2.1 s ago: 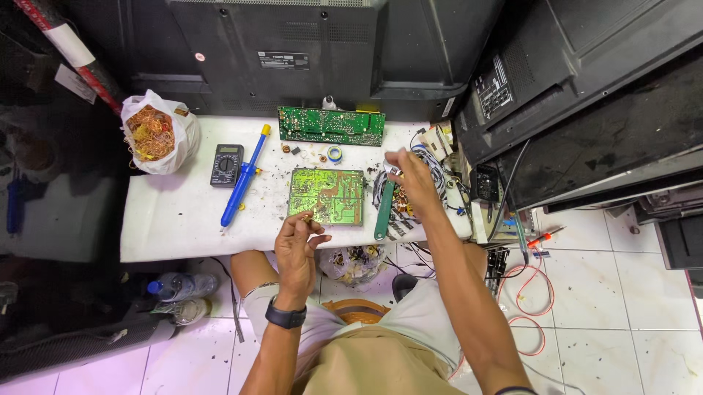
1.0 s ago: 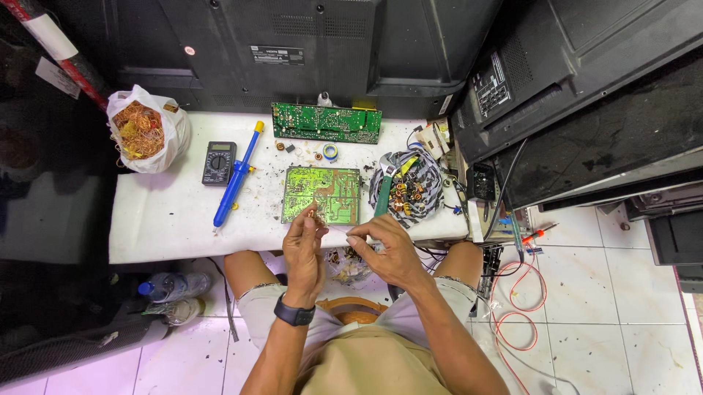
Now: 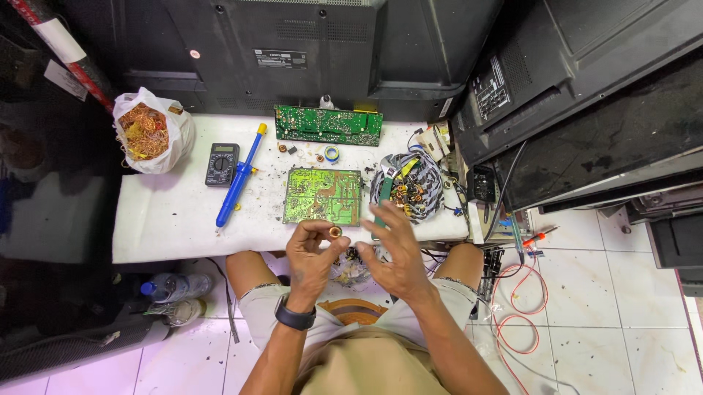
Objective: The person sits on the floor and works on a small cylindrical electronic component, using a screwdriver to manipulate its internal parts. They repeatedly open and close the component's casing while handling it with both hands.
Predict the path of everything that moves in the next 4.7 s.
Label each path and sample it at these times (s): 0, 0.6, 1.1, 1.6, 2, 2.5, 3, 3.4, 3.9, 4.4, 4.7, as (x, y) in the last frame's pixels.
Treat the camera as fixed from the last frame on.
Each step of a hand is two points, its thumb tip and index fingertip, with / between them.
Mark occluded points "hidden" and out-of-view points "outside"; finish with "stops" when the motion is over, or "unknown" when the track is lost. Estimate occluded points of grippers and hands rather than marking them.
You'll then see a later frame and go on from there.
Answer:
small copper-wound ring coil: (335, 232) (345, 239) (347, 240) (352, 240) stops
left hand: (349, 240)/(333, 225) (348, 246)/(342, 228) (350, 245)/(344, 229) (355, 246)/(349, 229) (357, 248)/(349, 232) (360, 249)/(355, 233) (363, 256)/(353, 232) (349, 240)/(360, 229) (347, 244)/(357, 227) (356, 251)/(354, 232) (353, 250)/(352, 234)
right hand: (360, 245)/(360, 220) (360, 243)/(357, 236) (354, 243)/(354, 244) (357, 244)/(354, 249) (363, 241)/(360, 242) (367, 242)/(362, 244) (361, 246)/(364, 240) (365, 241)/(358, 244) (364, 239)/(363, 239) (362, 244)/(367, 244) (361, 246)/(363, 246)

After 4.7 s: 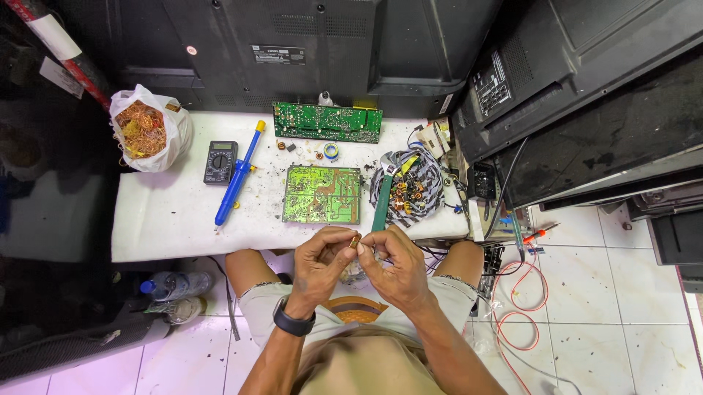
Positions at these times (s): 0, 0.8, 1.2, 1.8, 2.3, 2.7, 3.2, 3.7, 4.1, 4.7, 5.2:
small copper-wound ring coil: (356, 240) (364, 246) (364, 245) (361, 243) (360, 239) (361, 247) (366, 248) (368, 250) (367, 248) (350, 238) (359, 244)
left hand: (352, 249)/(352, 233) (368, 253)/(359, 237) (367, 254)/(357, 238) (365, 249)/(357, 235) (356, 243)/(359, 226) (353, 243)/(370, 241) (367, 256)/(369, 238) (369, 254)/(370, 240) (376, 262)/(369, 239) (346, 243)/(355, 224) (356, 250)/(364, 226)
right hand: (361, 245)/(362, 245) (369, 243)/(364, 245) (371, 243)/(368, 244) (375, 246)/(373, 245) (370, 244)/(371, 243) (372, 254)/(373, 253) (375, 250)/(387, 262) (377, 249)/(400, 276) (380, 243)/(398, 269) (359, 249)/(360, 267) (368, 256)/(366, 248)

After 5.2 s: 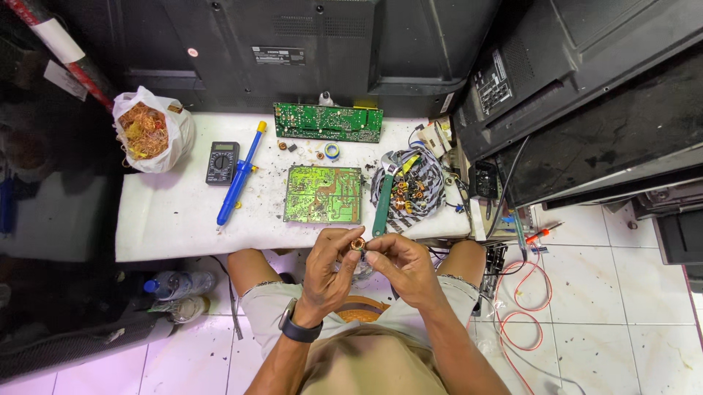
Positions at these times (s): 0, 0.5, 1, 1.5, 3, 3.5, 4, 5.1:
right hand: (367, 256)/(366, 248) (366, 249)/(365, 241) (372, 249)/(367, 239) (384, 257)/(379, 267) (374, 245)/(370, 243) (367, 254)/(379, 273) (363, 244)/(360, 247) (368, 251)/(364, 251)

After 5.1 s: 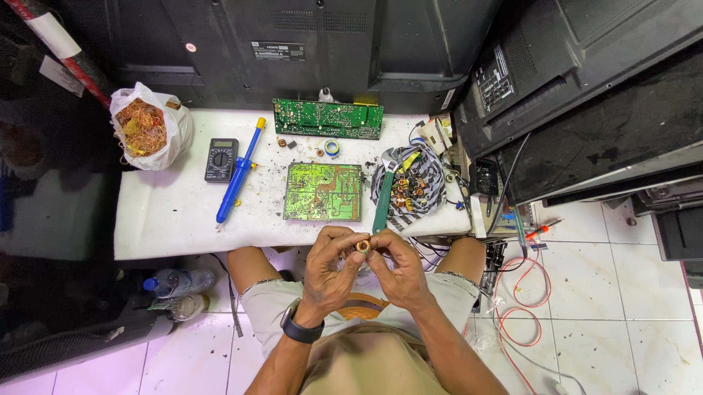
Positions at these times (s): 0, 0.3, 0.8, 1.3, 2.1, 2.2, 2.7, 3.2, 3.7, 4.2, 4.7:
left hand: (361, 250)/(365, 232) (360, 252)/(366, 234) (362, 251)/(371, 233) (358, 248)/(360, 234) (368, 254)/(360, 234) (367, 255)/(360, 234) (367, 254)/(362, 235) (345, 235)/(365, 256) (349, 237)/(365, 245) (361, 247)/(362, 233) (366, 257)/(358, 234)

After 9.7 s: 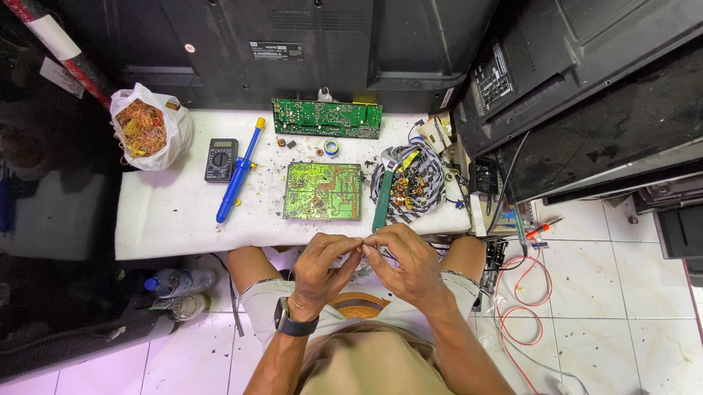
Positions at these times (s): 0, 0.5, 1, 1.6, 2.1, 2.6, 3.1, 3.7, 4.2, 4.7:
small copper-wound ring coil: (361, 246) (364, 247) (361, 245) (365, 245) (348, 236) (349, 240) (357, 246) (361, 246) (352, 243) (358, 245)
left hand: (358, 247)/(360, 240) (361, 247)/(365, 241) (360, 245)/(360, 239) (363, 247)/(365, 239) (355, 242)/(347, 228) (354, 246)/(346, 233) (356, 250)/(358, 243) (361, 251)/(360, 238) (356, 250)/(351, 232) (357, 256)/(352, 231)
right hand: (368, 244)/(365, 243) (366, 245)/(369, 244) (366, 243)/(366, 244) (370, 242)/(371, 243) (380, 238)/(379, 236) (354, 251)/(350, 243) (358, 250)/(361, 248) (368, 243)/(369, 252) (364, 251)/(358, 232) (362, 251)/(356, 236)

